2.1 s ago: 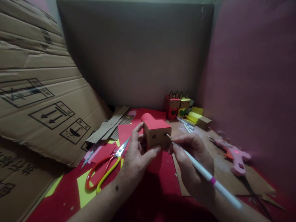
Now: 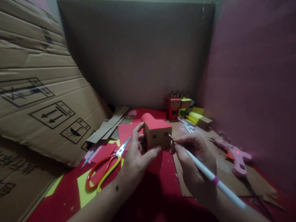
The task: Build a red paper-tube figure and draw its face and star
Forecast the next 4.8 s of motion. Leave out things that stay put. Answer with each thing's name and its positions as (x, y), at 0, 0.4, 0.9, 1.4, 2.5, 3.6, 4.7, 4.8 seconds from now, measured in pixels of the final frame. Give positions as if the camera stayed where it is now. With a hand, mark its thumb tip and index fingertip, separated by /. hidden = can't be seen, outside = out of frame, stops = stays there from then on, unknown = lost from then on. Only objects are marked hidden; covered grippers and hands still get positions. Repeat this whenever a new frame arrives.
red paper-tube figure with cardboard face: (157, 138) (157, 137) (157, 138) (157, 137) (157, 138) (157, 138) (151, 139) (151, 139)
white pen with magenta band: (206, 171) (206, 171) (207, 172) (206, 171) (208, 167) (205, 172) (187, 169) (187, 169)
left hand: (161, 143)/(146, 123) (162, 143)/(146, 123) (162, 143)/(147, 124) (163, 144)/(147, 124) (161, 143)/(146, 123) (162, 144)/(147, 124) (153, 136)/(143, 123) (153, 136)/(143, 123)
right hand: (177, 145)/(176, 145) (177, 145)/(176, 146) (176, 145)/(175, 145) (176, 146)/(175, 146) (178, 144)/(177, 142) (176, 148)/(175, 146) (173, 152)/(171, 149) (174, 150)/(170, 148)

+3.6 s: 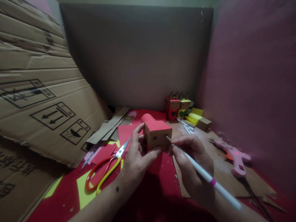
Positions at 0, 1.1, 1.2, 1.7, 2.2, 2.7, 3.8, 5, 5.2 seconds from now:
red paper-tube figure with cardboard face: (157, 139) (151, 140) stops
white pen with magenta band: (203, 173) (186, 170) (186, 170) (189, 167) (185, 155) (181, 154) (191, 170) (189, 168) (188, 168)
left hand: (162, 145)/(146, 125) (152, 137)/(143, 124) (153, 137)/(143, 124) (153, 137)/(143, 124) (156, 142)/(145, 124) (156, 142)/(145, 125) (158, 142)/(147, 124) stops
right hand: (175, 149)/(174, 147) (173, 152)/(170, 150) (173, 151)/(170, 149) (172, 149)/(172, 142) (170, 141)/(171, 132) (167, 143)/(169, 133) (170, 151)/(168, 145) stops

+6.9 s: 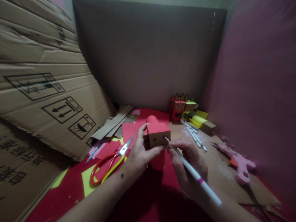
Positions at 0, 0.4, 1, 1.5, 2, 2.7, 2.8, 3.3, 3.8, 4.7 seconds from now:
white pen with magenta band: (193, 171) (192, 171) (194, 171) (195, 171) (202, 169) (193, 176) (191, 179) (187, 176) stops
left hand: (165, 146)/(151, 124) (166, 146)/(152, 125) (166, 145)/(152, 125) (166, 145)/(152, 125) (164, 142)/(151, 124) (165, 143)/(151, 124) (165, 145)/(152, 124) (167, 153)/(154, 126) stops
right hand: (173, 151)/(171, 146) (172, 152)/(170, 148) (174, 151)/(172, 146) (175, 150)/(173, 146) (179, 148)/(179, 144) (173, 155)/(171, 151) (171, 157)/(170, 150) (167, 157)/(166, 154) stops

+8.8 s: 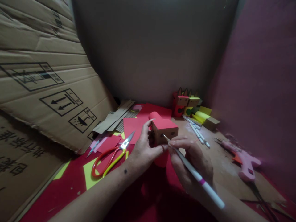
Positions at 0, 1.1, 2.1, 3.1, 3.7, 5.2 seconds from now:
white pen with magenta band: (193, 171) (195, 172) (194, 172) (195, 172) (195, 172) (200, 178)
right hand: (172, 150)/(170, 148) (174, 150)/(172, 149) (171, 152)/(171, 148) (173, 151)/(172, 149) (173, 150)/(172, 148) (175, 157)/(174, 155)

